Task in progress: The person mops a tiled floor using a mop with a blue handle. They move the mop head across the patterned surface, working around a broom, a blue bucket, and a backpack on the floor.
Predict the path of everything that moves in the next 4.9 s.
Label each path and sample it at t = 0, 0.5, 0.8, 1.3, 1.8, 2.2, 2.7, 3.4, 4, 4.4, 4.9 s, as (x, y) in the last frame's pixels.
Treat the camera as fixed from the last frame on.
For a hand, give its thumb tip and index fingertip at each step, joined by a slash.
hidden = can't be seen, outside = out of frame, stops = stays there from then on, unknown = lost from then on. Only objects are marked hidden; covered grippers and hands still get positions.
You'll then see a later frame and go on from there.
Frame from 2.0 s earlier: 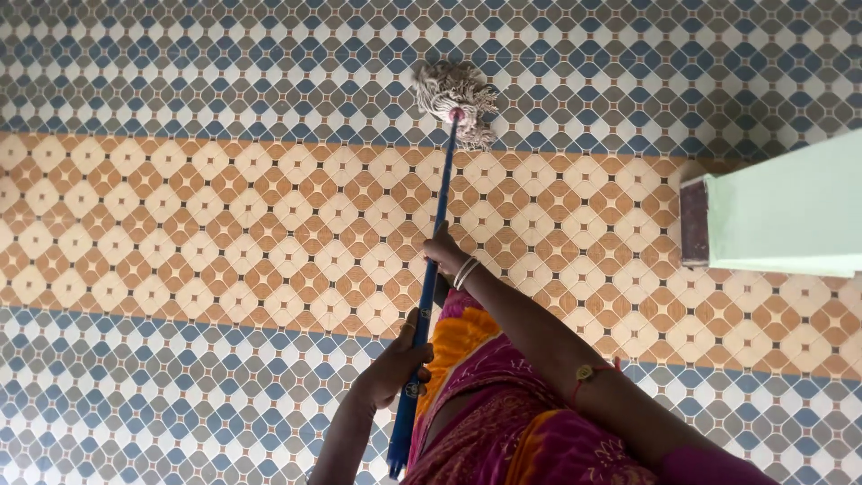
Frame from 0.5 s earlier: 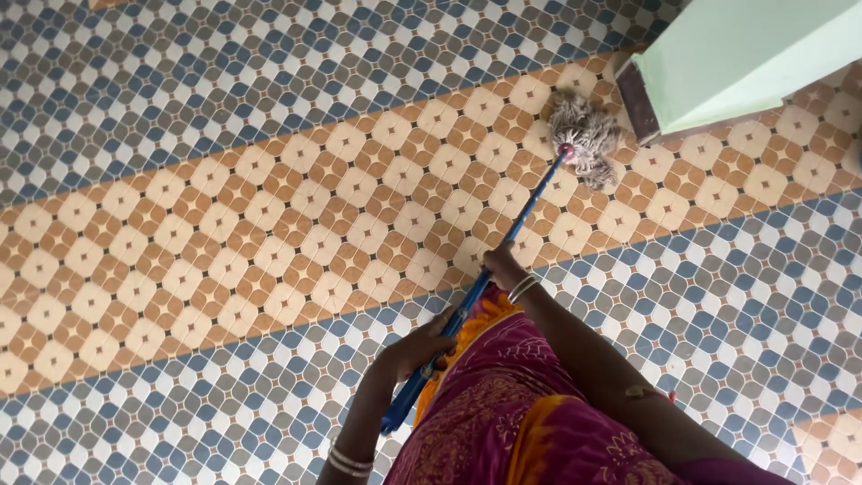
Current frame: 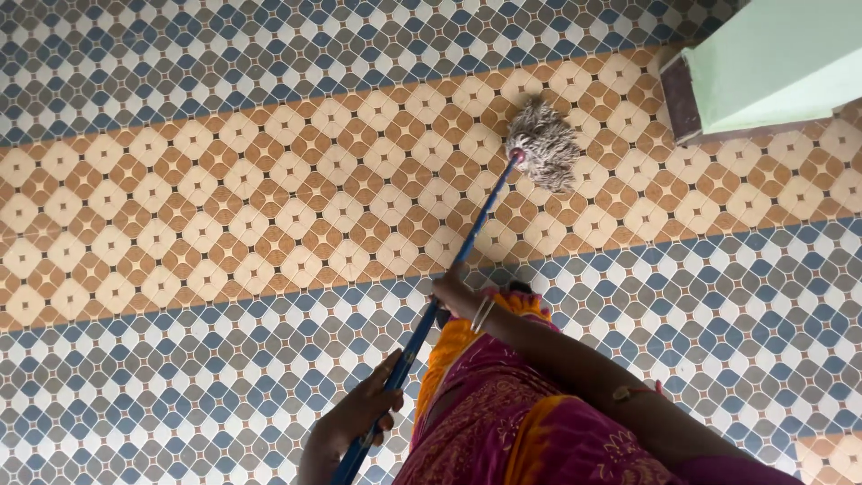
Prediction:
string mop with blue handle: (470, 242) (483, 260) (535, 275) (643, 289) (744, 346) (770, 356) (852, 310) outside outside (794, 372) (672, 442)
left hand: (399, 395)/(395, 355) (449, 429)/(436, 379) (505, 450)/(485, 394) (584, 418)/(579, 364) (732, 483)/(697, 442) outside/(735, 459) (838, 448)/(802, 398) outside outside/(850, 407) outside outside
right hand: (437, 283)/(459, 263) (451, 297)/(472, 273) (490, 306)/(509, 284) (588, 295)/(601, 283) (672, 333)/(671, 329) (686, 341)/(684, 333) (755, 306)/(755, 306) (838, 271)/(843, 262) (814, 320)/(829, 302) (712, 380)/(726, 357) (610, 460)/(624, 426)

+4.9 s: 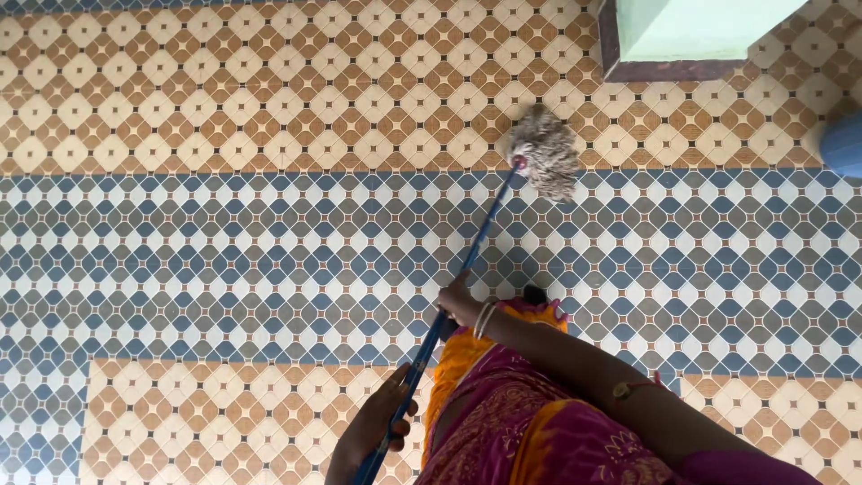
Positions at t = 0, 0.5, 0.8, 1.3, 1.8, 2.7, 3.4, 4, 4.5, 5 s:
string mop with blue handle: (474, 249) (477, 271) (512, 289) (587, 323) (513, 372) (377, 418) (473, 470) outside outside outside
left hand: (400, 384)/(405, 371) (457, 428)/(438, 387) (493, 455)/(479, 406) (539, 469)/(528, 434) outside outside outside outside outside outside
right hand: (442, 291)/(468, 274) (454, 304)/(478, 276) (485, 316)/(504, 288) (543, 343)/(571, 322) (484, 381)/(513, 365) (380, 438)/(404, 400) (455, 468)/(473, 432) outside outside outside

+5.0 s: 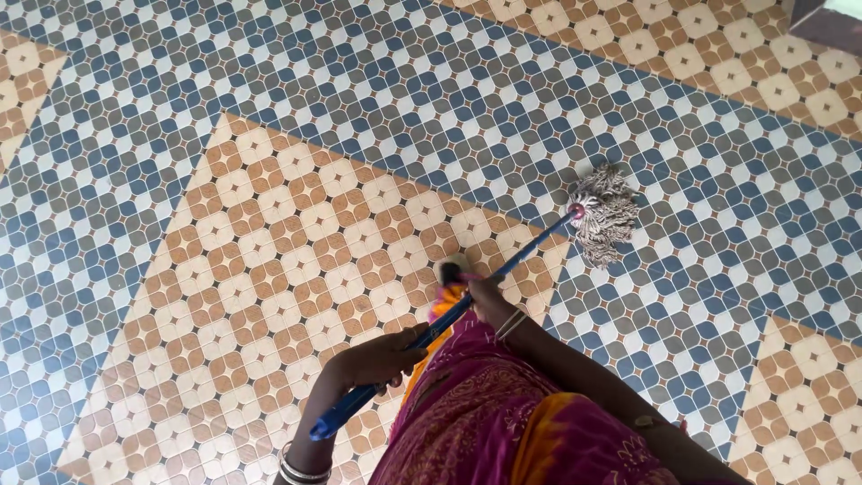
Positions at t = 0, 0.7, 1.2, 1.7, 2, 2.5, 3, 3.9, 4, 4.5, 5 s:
string mop with blue handle: (513, 261) (427, 167) (407, 115) (373, 106) (335, 126) (334, 155) (360, 200) (301, 225) (281, 216) (187, 192) (185, 174)
left hand: (424, 353)/(430, 331) (328, 238)/(337, 225) (319, 189)/(328, 176) (288, 184)/(299, 171) (229, 214)/(246, 196) (212, 238)/(234, 210) (227, 278)/(257, 242) (143, 281)/(178, 260) (117, 278)/(148, 265) (3, 271)/(40, 251) (22, 257)/(57, 238)
right hand: (466, 274)/(457, 276) (399, 209)/(432, 201) (385, 165)/(420, 152) (357, 162)/(392, 141) (321, 172)/(357, 151) (318, 191)/(358, 182) (342, 219)/(376, 214) (290, 240)/(306, 239) (268, 238)/(291, 234) (188, 227)/(235, 219) (187, 212)/(233, 200)

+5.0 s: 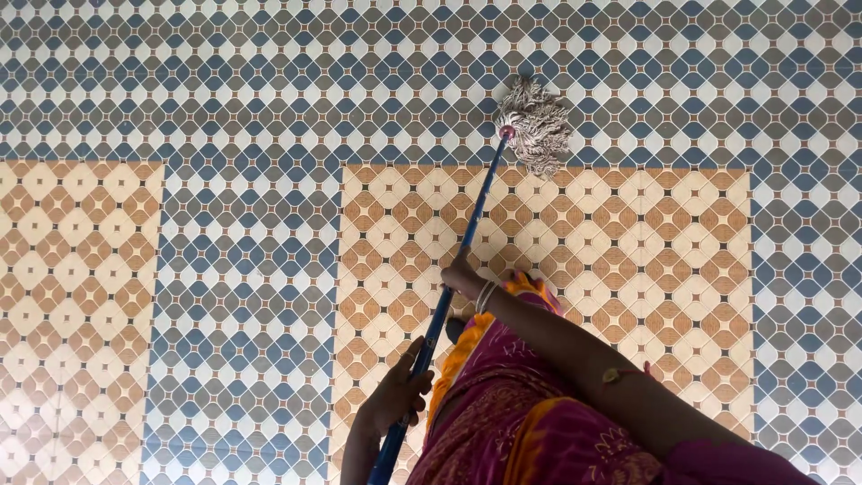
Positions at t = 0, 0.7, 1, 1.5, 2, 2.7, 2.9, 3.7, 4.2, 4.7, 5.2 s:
string mop with blue handle: (470, 234) (469, 130) (464, 91) (427, 90) (400, 172) (385, 248) (386, 237) (380, 152) (391, 275) (406, 245) (439, 236)
left hand: (430, 373)/(421, 342) (431, 235)/(426, 213) (431, 194)/(427, 176) (411, 193)/(405, 178) (389, 302)/(382, 282) (378, 410)/(374, 383) (386, 388)/(379, 360) (396, 266)/(385, 249) (414, 448)/(392, 412) (454, 385)/(426, 349) (500, 370)/(466, 337)
right hand: (444, 273)/(474, 246) (448, 174)/(458, 166) (449, 140)/(477, 114) (424, 144)/(445, 111) (397, 225)/(419, 187) (389, 294)/(405, 259) (392, 280)/(406, 243) (385, 192)/(401, 158) (396, 321)/(412, 281) (411, 280)/(421, 243) (442, 266)/(450, 230)

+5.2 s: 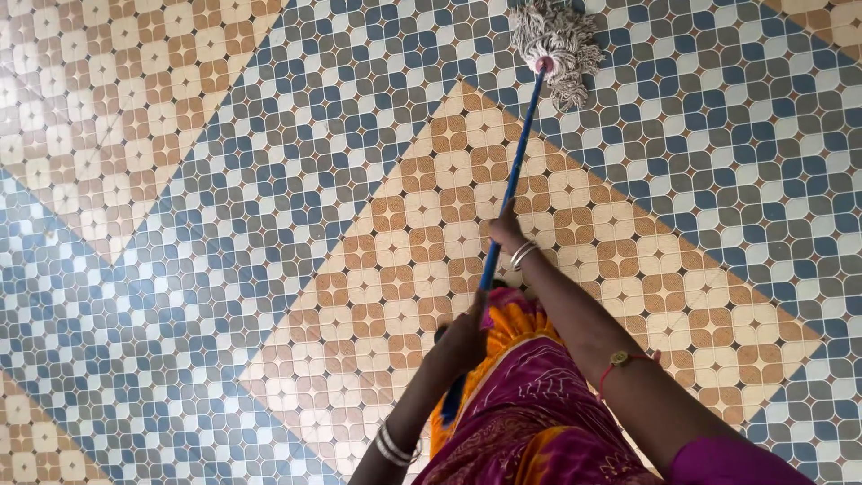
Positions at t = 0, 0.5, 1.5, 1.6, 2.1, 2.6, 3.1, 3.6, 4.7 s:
string mop with blue handle: (512, 189) (460, 300) (536, 308) (555, 313) (594, 356) (498, 411) (503, 422) (614, 432) outside
left hand: (487, 333)/(477, 287) (423, 481)/(414, 431) (504, 478)/(496, 424) (513, 479)/(510, 425) outside/(517, 452) outside outside outside outside
right hand: (492, 220)/(521, 194) (441, 330)/(468, 296) (505, 324)/(536, 295) (519, 324)/(551, 300) (546, 367)/(588, 348) (462, 425)/(494, 399) (470, 426)/(502, 400) (574, 420)/(604, 399) (558, 482)/(600, 472)

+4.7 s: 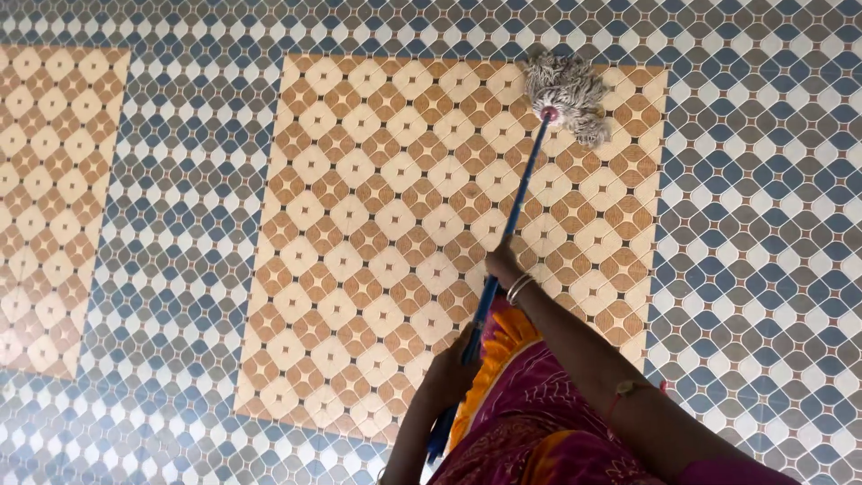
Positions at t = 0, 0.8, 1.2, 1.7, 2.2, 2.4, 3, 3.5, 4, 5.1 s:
string mop with blue handle: (510, 226) (490, 260) (565, 237) (653, 252) (625, 316) (585, 354) (574, 368) (680, 299) (798, 298) (761, 394)
left hand: (482, 361)/(469, 321) (481, 424)/(467, 377) (552, 386)/(538, 338) (619, 393)/(614, 344) (586, 482)/(576, 435) outside outside (661, 462)/(650, 409) (750, 440)/(740, 391) outside
right hand: (487, 256)/(515, 228) (473, 296)/(491, 267) (540, 264)/(556, 236) (614, 275)/(637, 254) (574, 336)/(602, 315) (545, 376)/(566, 355) (537, 396)/(557, 368) (634, 319)/(658, 293) (737, 317)/(766, 299) (690, 412)/(713, 384)

